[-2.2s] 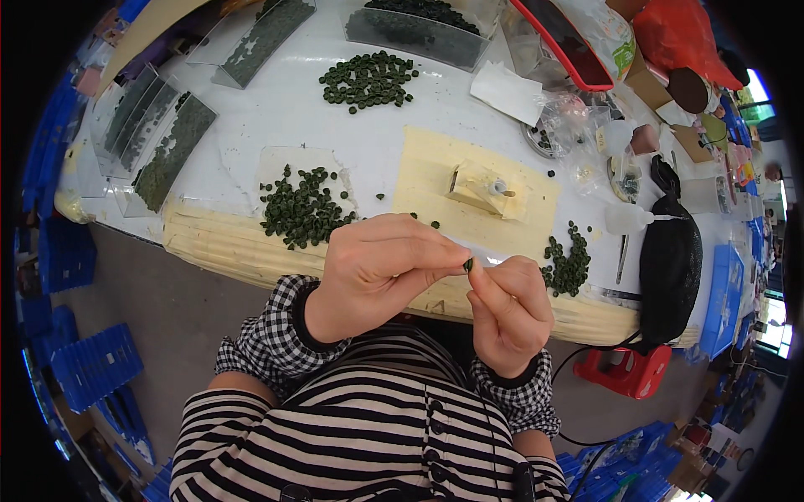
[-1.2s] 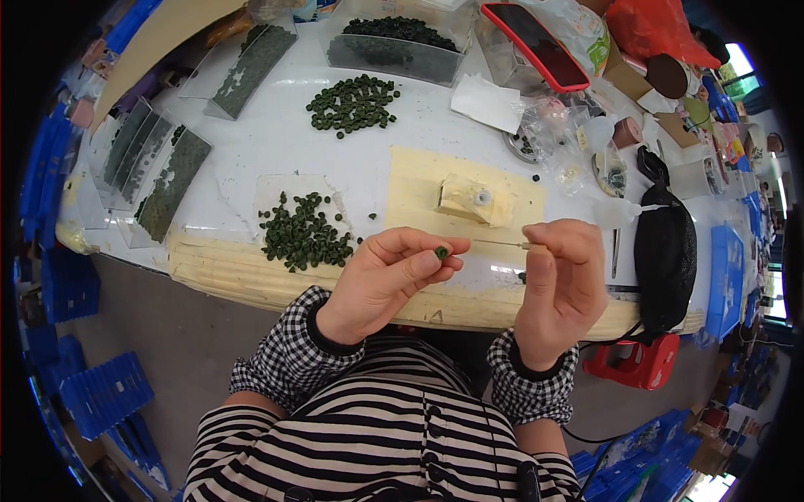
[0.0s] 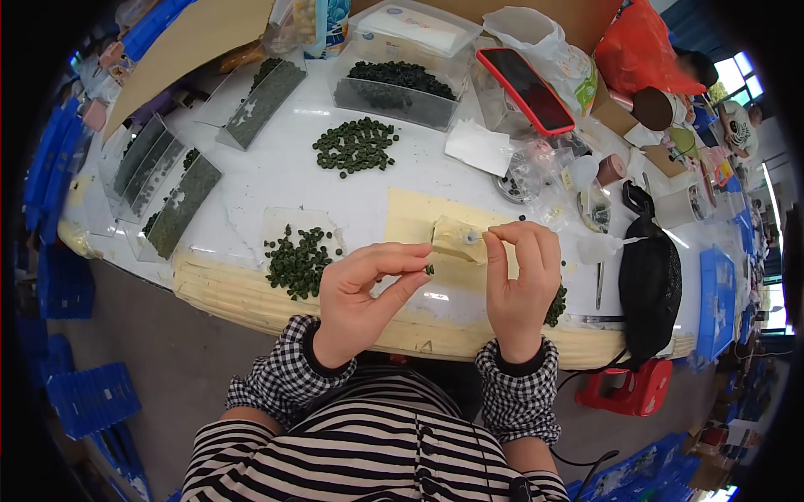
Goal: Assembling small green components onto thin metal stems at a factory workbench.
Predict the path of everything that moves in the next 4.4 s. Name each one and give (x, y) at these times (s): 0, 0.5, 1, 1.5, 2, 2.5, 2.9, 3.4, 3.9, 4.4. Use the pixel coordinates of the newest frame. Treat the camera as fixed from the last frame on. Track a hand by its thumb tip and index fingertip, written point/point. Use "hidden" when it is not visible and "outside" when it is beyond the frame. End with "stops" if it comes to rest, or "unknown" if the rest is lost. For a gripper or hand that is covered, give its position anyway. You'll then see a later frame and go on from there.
small green component: (430, 270) (438, 276) (439, 282) (436, 289) (435, 293) (434, 295) (433, 293) (435, 292) (421, 308) hidden
left hand: (419, 281)/(423, 264) (426, 287)/(431, 267) (426, 288)/(432, 271) (429, 296)/(433, 276) (429, 299)/(432, 283) (427, 299)/(432, 285) (424, 300)/(433, 282) (423, 297)/(442, 275) (413, 312)/(423, 298) (405, 288)/(414, 275)
right hand: (490, 236)/(500, 235) (449, 296)/(451, 279) (447, 305)/(448, 284) stops

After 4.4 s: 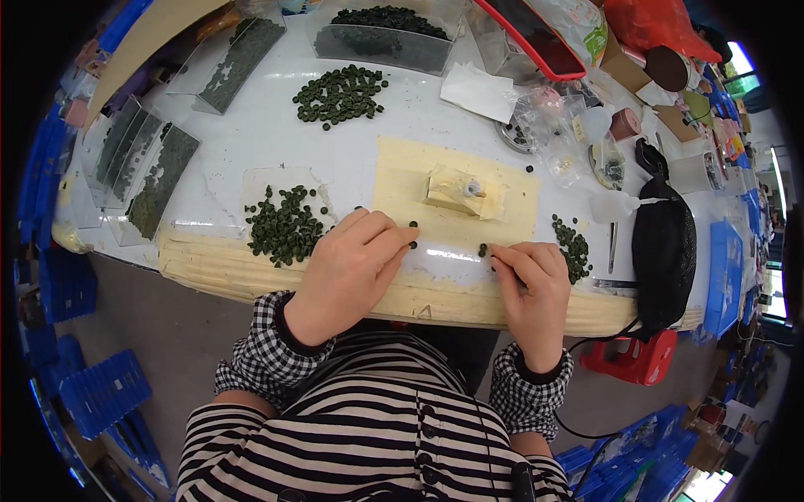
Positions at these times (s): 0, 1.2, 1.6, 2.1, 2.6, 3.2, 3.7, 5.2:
small green component: (413, 245) (404, 254) (447, 264) (454, 267) (454, 265) (452, 260) (446, 264) (452, 271)
small green disc: (482, 252) (473, 266) (474, 267) (461, 267) (459, 265) (456, 260) (448, 264) (455, 271)
left hand: (400, 248)/(411, 233) (401, 263)/(403, 246) (437, 270)/(452, 252) (440, 275)/(455, 257) (442, 272)/(453, 255) (441, 270)/(453, 249) (434, 270)/(443, 259) (436, 274)/(450, 262)
right hand: (505, 259)/(506, 247) (475, 272)/(470, 254) (468, 278)/(477, 265) (457, 277)/(468, 265) (453, 278)/(463, 263) (452, 281)/(460, 259) (453, 284)/(451, 265) (452, 291)/(454, 269)

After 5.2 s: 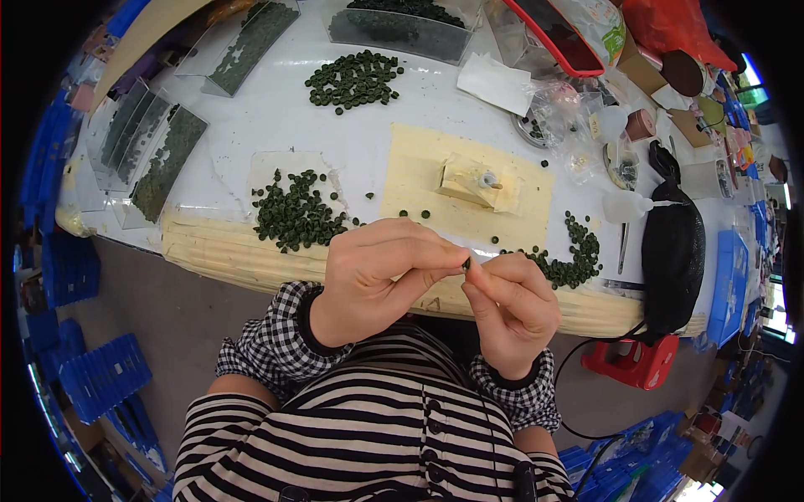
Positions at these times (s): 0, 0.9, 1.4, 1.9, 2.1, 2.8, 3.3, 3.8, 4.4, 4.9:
thin metal applicator needle: (495, 183) (495, 183) (495, 183) (495, 183) (495, 183) (510, 201) (477, 236) (511, 205) (493, 185) (493, 185)
small green component: (465, 264) (460, 265) (461, 263) (460, 261) (457, 253) (437, 234) (442, 240) (439, 237) (434, 228) (440, 237)
small green disc: (467, 264) (463, 265) (464, 263) (462, 261) (460, 253) (439, 234) (443, 240) (440, 237) (437, 228) (443, 237)
left hand: (448, 266)/(463, 254) (446, 268)/(458, 256) (445, 267)/(459, 252) (443, 266)/(458, 248) (440, 262)/(454, 244) (416, 237)/(436, 222) (421, 238)/(444, 228) (421, 241)/(440, 226) (418, 237)/(429, 216) (421, 247)/(437, 228)
right hand: (463, 284)/(467, 261) (461, 285)/(465, 265) (461, 282)/(465, 261) (459, 279)/(462, 260) (463, 274)/(468, 250) (518, 211)/(529, 200) (495, 233)/(499, 220) (525, 205)/(532, 201) (470, 249)/(473, 217) (447, 270)/(446, 234)

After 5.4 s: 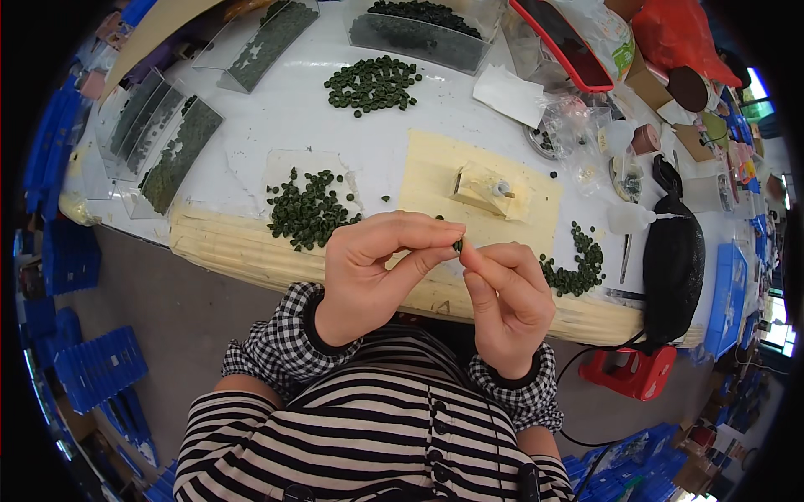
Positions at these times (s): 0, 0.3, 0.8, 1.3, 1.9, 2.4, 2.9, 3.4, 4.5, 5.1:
left hand: (438, 253)/(454, 238) (441, 251)/(457, 236) (441, 256)/(456, 238) (447, 265)/(462, 240) (446, 265)/(457, 245) (449, 263)/(467, 242) (451, 269)/(461, 244) (451, 263)/(462, 244) (453, 260)/(463, 242) (444, 261)/(456, 247)
right hand: (462, 275)/(463, 242) (462, 276)/(466, 243) (462, 281)/(468, 247) (463, 283)/(467, 250) (463, 286)/(468, 254) (462, 291)/(468, 257) (466, 288)/(472, 257) (467, 285)/(474, 256) (473, 283)/(476, 253) outside

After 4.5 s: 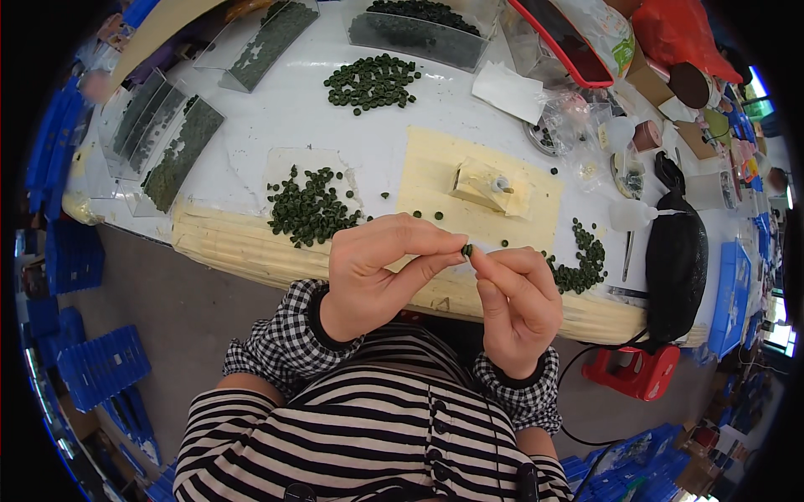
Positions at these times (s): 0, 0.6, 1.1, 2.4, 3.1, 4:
small green component: (466, 250) (458, 242) (452, 236) stops
small green disc: (469, 250) (460, 242) (453, 236) stops
left hand: (451, 256)/(461, 237) (443, 258)/(455, 244) (379, 207)/(383, 191) (458, 262)/(479, 248) (456, 261)/(474, 250) (457, 268)/(477, 251)
right hand: (472, 280)/(474, 249) outside outside (508, 251)/(494, 251) (482, 258)/(490, 256) (479, 267)/(484, 258)

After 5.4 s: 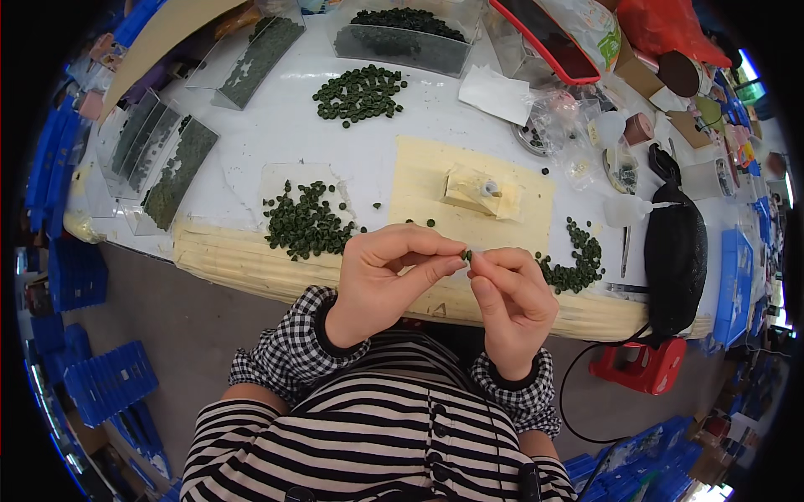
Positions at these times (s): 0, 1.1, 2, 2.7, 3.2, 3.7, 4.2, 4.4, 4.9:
thin metal applicator needle: (495, 192) (495, 192) (495, 192) (495, 192) (495, 192) (495, 192) (508, 193) (489, 244) (484, 239)
small green component: (466, 256) (465, 264) (459, 270) (460, 274) (460, 272) (453, 245) (444, 243) (449, 249) hidden
small green disc: (469, 256) (467, 264) (462, 270) (462, 274) (463, 272) (455, 245) (445, 243) (450, 249) hidden
left hand: (450, 265)/(458, 248) (450, 273)/(459, 257) (443, 275)/(456, 260) (441, 278)/(452, 267) (443, 276)/(455, 264) (438, 252)/(448, 239) (423, 243)/(443, 234) (431, 244)/(450, 240) unknown
right hand: (468, 281)/(472, 256) (461, 292)/(467, 265) (460, 291)/(462, 269) (460, 298)/(462, 275) (461, 295)/(460, 274) (486, 262)/(493, 235) (516, 206)/(526, 194) (513, 238)/(516, 224) (501, 234)/(502, 224)

